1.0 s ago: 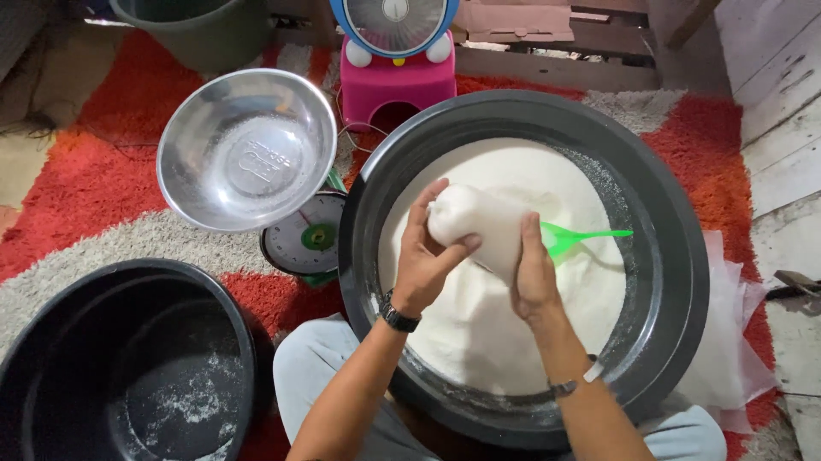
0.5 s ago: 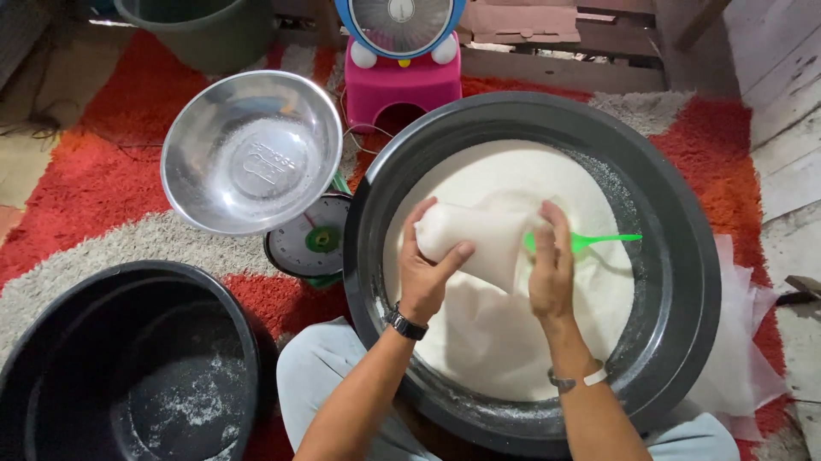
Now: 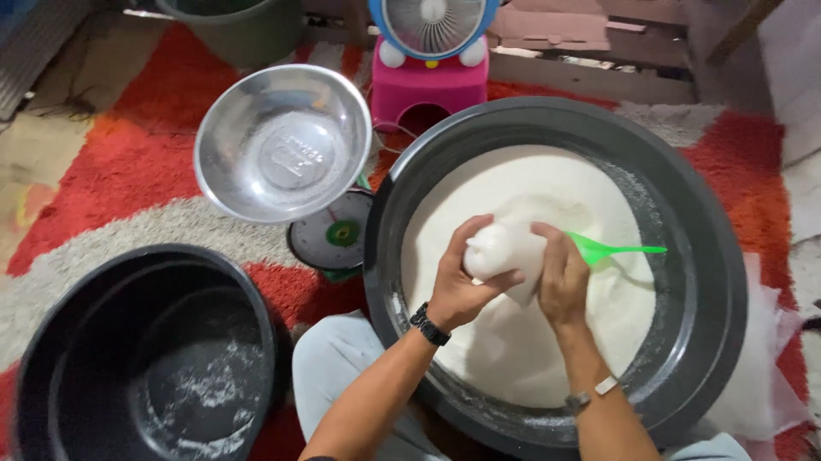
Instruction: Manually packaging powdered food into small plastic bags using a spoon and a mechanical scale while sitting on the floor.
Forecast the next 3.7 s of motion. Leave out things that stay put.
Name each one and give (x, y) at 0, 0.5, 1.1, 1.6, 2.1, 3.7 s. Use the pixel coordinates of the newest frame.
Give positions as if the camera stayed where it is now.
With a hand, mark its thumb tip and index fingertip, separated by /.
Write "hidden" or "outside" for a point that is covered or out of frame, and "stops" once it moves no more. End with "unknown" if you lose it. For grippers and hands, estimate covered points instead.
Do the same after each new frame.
tied plastic bag of white powder: (507, 256) (236, 315) (202, 301) (224, 309) (274, 304) (274, 304)
left hand: (522, 279)/(485, 213) (308, 305)/(237, 259) (226, 296)/(194, 289) (241, 314)/(214, 289) (262, 293)/(256, 283) (532, 253)/(530, 239)
right hand: (553, 234)/(532, 226) (552, 236)/(557, 227) (541, 240)/(543, 232) (563, 245)/(567, 231) outside (673, 170)/(671, 161)

